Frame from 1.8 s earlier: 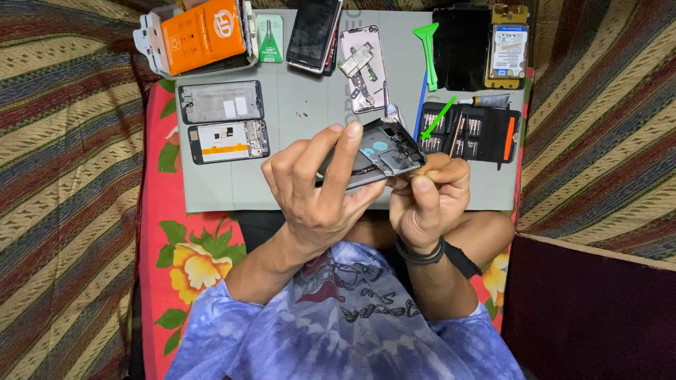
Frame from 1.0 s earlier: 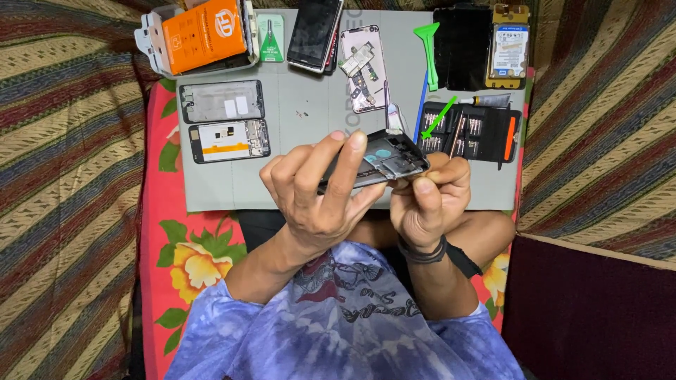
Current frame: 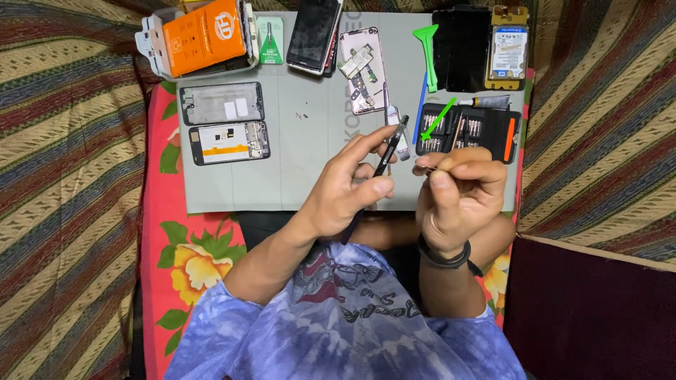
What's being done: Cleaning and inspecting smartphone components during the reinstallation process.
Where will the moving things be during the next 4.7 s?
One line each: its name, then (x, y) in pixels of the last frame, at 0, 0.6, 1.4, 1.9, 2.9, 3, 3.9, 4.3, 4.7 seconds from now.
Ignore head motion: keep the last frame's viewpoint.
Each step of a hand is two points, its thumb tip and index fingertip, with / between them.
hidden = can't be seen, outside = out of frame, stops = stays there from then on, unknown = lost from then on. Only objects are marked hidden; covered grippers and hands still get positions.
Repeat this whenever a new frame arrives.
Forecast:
opened smartphone chassis with teal stickers: (389, 151) (383, 164) (382, 163) (381, 161) (380, 159) (379, 159) (376, 157) (381, 158) (382, 158)
small thin pick tool: (429, 169) (419, 181) (403, 179) (401, 177) (401, 176) (401, 176) (398, 174) (414, 178) (407, 181)
left hand: (391, 184)/(392, 130) (399, 195)/(391, 127) (403, 195)/(388, 122) (403, 194)/(387, 119) (405, 192)/(383, 116) (405, 193)/(382, 115) (403, 189)/(372, 110) (410, 192)/(383, 113) (408, 192)/(386, 114)
right hand: (440, 168)/(463, 173) (420, 180)/(440, 182) (407, 185)/(430, 193) (405, 182)/(428, 192) (407, 181)/(426, 191) (407, 182)/(426, 192) (397, 174)/(411, 188) (419, 181)/(437, 190) (414, 185)/(431, 194)

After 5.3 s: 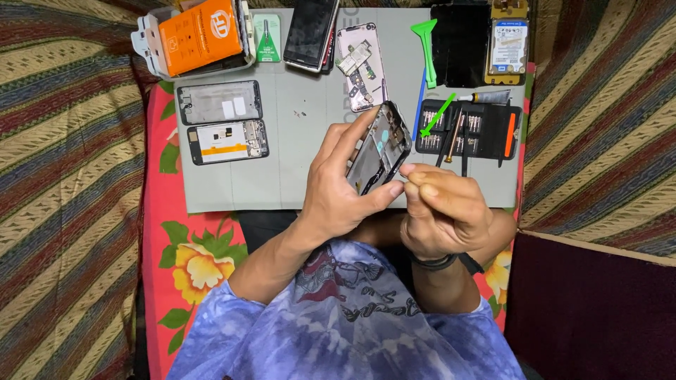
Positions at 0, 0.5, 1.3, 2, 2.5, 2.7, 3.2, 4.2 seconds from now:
opened smartphone chassis with teal stickers: (377, 154) (375, 153) (375, 151) (382, 158) (382, 157) (377, 154) (365, 147) (373, 163)
small thin pick tool: (402, 177) (400, 174) (416, 180) (403, 178) (402, 176) (396, 175) (390, 168) (432, 164)
left hand: (404, 188)/(374, 108) (405, 187)/(372, 107) (402, 183)/(373, 108) (405, 192)/(388, 118) (403, 189)/(383, 115) (402, 184)/(376, 109) (399, 173)/(355, 99) (396, 189)/(376, 114)
right hand: (403, 181)/(422, 191) (402, 176)/(420, 189) (419, 180)/(435, 191) (412, 181)/(430, 191) (413, 181)/(429, 191) (403, 177)/(423, 191) (391, 170)/(406, 182) (436, 163)/(452, 168)

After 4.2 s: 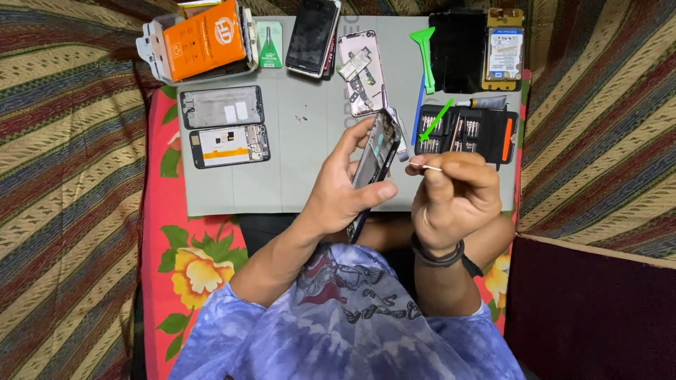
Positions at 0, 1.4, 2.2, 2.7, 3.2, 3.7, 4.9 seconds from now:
opened smartphone chassis with teal stickers: (373, 167) (378, 170) (379, 178) (380, 180) (383, 184) (381, 181) (377, 181)
left hand: (395, 192)/(376, 119) (396, 183)/(385, 138) (392, 194)/(378, 139) (394, 195)/(380, 143) (398, 201)/(384, 147) (393, 195)/(378, 143) (392, 196)/(375, 144)
right hand: (435, 166)/(450, 171) (437, 167)/(443, 164) (418, 167)/(421, 169) (420, 167)/(424, 168) (434, 169)/(436, 167) (421, 170)/(421, 171) (419, 171)/(422, 171)

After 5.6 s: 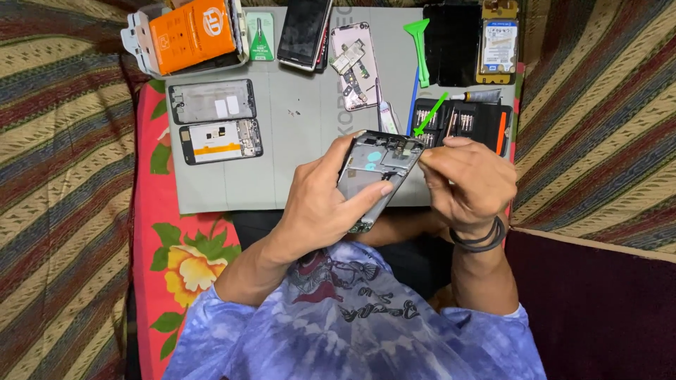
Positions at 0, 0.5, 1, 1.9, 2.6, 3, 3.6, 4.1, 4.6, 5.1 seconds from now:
opened smartphone chassis with teal stickers: (375, 174) (376, 175) (389, 172) (380, 183) (380, 191) (381, 190) (377, 201) (375, 205) (374, 208) (371, 209)
small thin pick tool: (418, 159) (415, 169) (436, 150) (399, 173) (395, 173) (401, 178) (421, 158) (410, 160) (409, 158) (406, 165)
left hand: (389, 189)/(371, 137) (389, 187)/(377, 138) (389, 181)/(397, 144) (384, 199)/(394, 117) (402, 201)/(391, 111) (391, 196)/(390, 111) (370, 178)/(407, 145) (366, 183)/(406, 164) (372, 189)/(409, 162) (364, 193)/(399, 143)
right hand: (421, 157)/(421, 156) (418, 164)/(417, 167) (449, 152)/(448, 148) (403, 177)/(407, 175) (400, 180)/(402, 175) (403, 186)/(409, 180) (425, 159)/(429, 156) (412, 160)/(417, 155) (411, 157)/(414, 155) (407, 163)/(411, 161)

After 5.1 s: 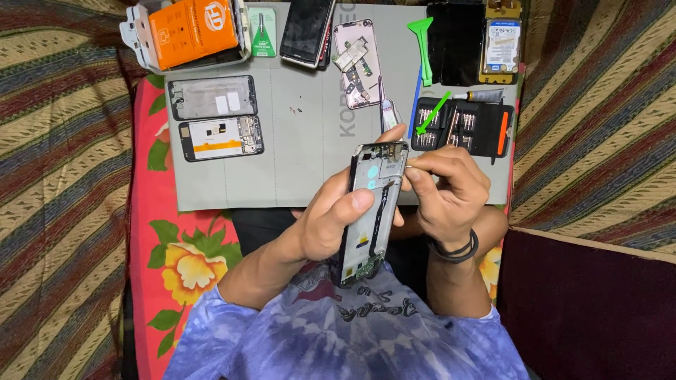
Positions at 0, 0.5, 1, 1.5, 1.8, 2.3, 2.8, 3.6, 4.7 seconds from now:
left hand: (366, 195)/(401, 144) (370, 201)/(409, 158) (373, 206)/(402, 138) (371, 205)/(401, 138) (368, 204)/(401, 137) (370, 205)/(401, 136) (372, 206)/(408, 150) stops

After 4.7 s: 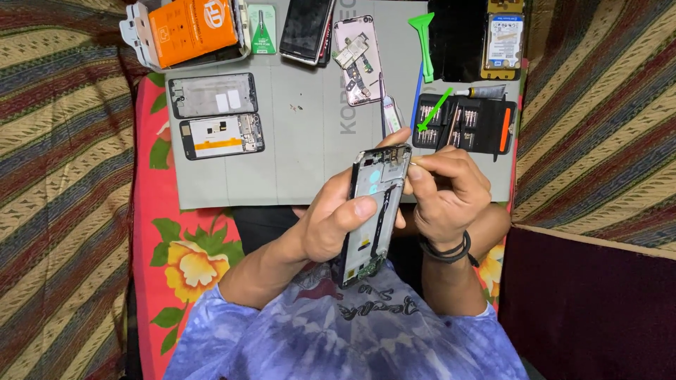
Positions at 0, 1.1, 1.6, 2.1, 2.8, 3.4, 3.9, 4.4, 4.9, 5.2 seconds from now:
left hand: (368, 203)/(407, 153) (366, 202)/(409, 172) (365, 204)/(407, 158) (367, 205)/(408, 171) (358, 191)/(407, 173) (364, 198)/(407, 163) (365, 199)/(409, 175) (362, 198)/(410, 166) (363, 201)/(406, 176) (361, 200)/(403, 181)

